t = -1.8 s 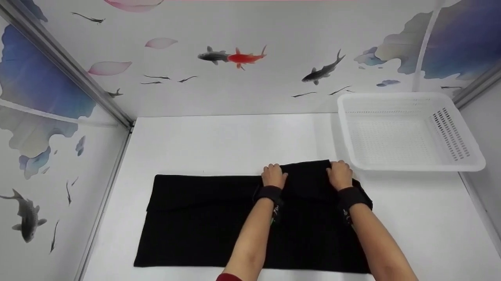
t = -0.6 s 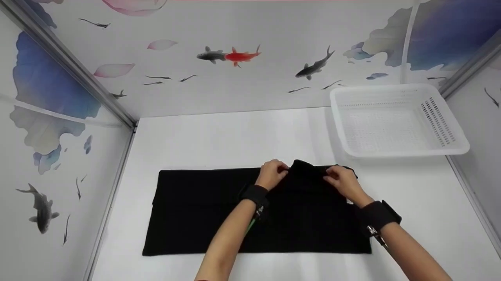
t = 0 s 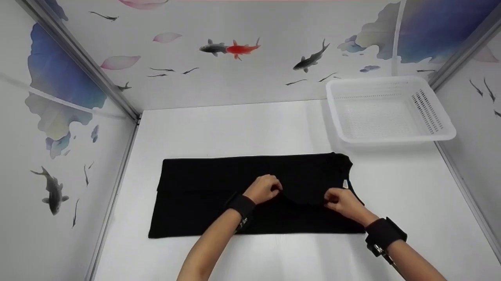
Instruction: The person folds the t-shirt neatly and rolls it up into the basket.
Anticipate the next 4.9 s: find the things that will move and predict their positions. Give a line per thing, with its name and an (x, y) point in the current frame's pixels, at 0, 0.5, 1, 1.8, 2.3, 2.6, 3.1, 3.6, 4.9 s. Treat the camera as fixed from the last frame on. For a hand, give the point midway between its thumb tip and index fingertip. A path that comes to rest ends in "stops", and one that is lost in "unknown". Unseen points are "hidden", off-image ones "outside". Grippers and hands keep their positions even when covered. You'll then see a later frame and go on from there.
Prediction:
black t-shirt: (258, 195) (256, 195) (255, 195) (246, 190) (241, 185) (241, 188) (242, 185) (258, 183) (293, 183)
left hand: (284, 190) (280, 209) (243, 197) (213, 199) (216, 204) (213, 202) (218, 204) (239, 202) (274, 207)
right hand: (329, 204) (332, 222) (319, 213) (290, 196) (286, 179) (285, 182) (279, 178) (294, 170) (318, 181)

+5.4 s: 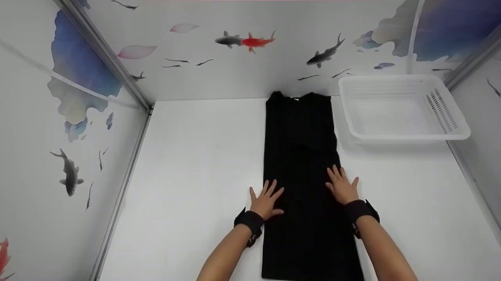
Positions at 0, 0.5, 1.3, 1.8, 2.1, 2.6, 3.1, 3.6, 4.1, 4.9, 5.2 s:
black t-shirt: (303, 177) (303, 177) (303, 177) (305, 177) (305, 177) (305, 174) (304, 167) stops
left hand: (287, 200) (285, 219) (279, 267) (273, 268) (274, 257) (277, 241) (276, 214) (273, 208) (271, 206) (274, 237) (273, 234)
right hand: (330, 177) (332, 206) (346, 265) (351, 274) (353, 267) (354, 247) (350, 217) (345, 208) (346, 205) (348, 241) (349, 238)

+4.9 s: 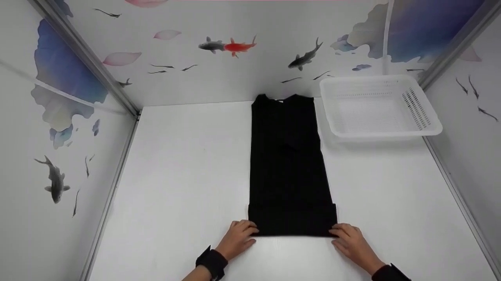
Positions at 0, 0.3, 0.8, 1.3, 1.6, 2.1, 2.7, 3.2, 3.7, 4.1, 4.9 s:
black t-shirt: (289, 166) (289, 166) (288, 167) (288, 167) (288, 164) (288, 153) stops
left hand: (261, 235) (260, 232) (259, 229) (260, 228) (260, 223) (260, 193) (260, 177) (259, 180) (260, 188) (262, 200) (260, 200)
right hand: (332, 236) (333, 233) (333, 230) (334, 230) (337, 225) (334, 188) (328, 176) (324, 180) (327, 188) (328, 199) (330, 199)

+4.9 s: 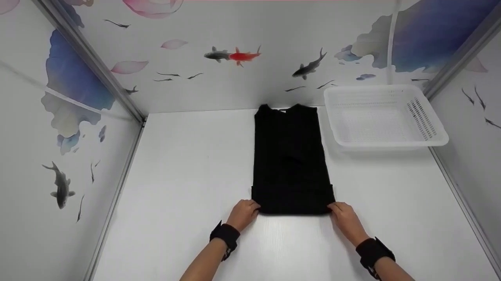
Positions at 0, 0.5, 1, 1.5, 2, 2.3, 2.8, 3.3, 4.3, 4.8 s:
black t-shirt: (290, 161) (291, 182) (290, 173) (290, 171) (290, 170) (290, 170) (290, 171) (289, 170) (291, 190) (290, 184)
left hand: (262, 208) (260, 230) (260, 208) (260, 185) (260, 185) (260, 184) (260, 201) (260, 209) (260, 228) (259, 205)
right hand: (334, 209) (336, 233) (338, 208) (330, 184) (327, 182) (327, 184) (328, 201) (332, 209) (339, 228) (337, 203)

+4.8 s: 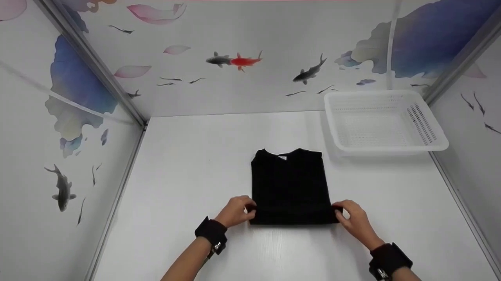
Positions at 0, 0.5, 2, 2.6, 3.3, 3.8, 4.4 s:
black t-shirt: (290, 188) (290, 185) (289, 184) (289, 185) (290, 200) (288, 195) (287, 191)
left hand: (259, 209) (259, 188) (263, 213) (261, 211) (260, 226) (258, 195) (258, 177)
right hand: (337, 207) (328, 185) (331, 213) (329, 211) (333, 224) (330, 194) (321, 176)

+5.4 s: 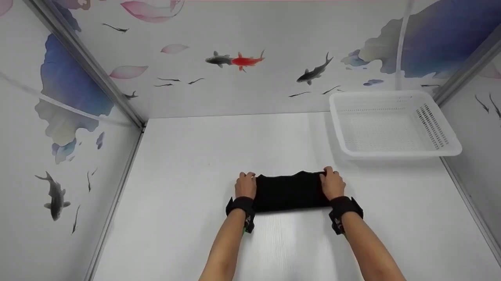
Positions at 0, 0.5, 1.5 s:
black t-shirt: (290, 192) (289, 192) (291, 182)
left hand: (259, 176) (260, 190) (264, 177)
right hand: (327, 173) (331, 184) (328, 179)

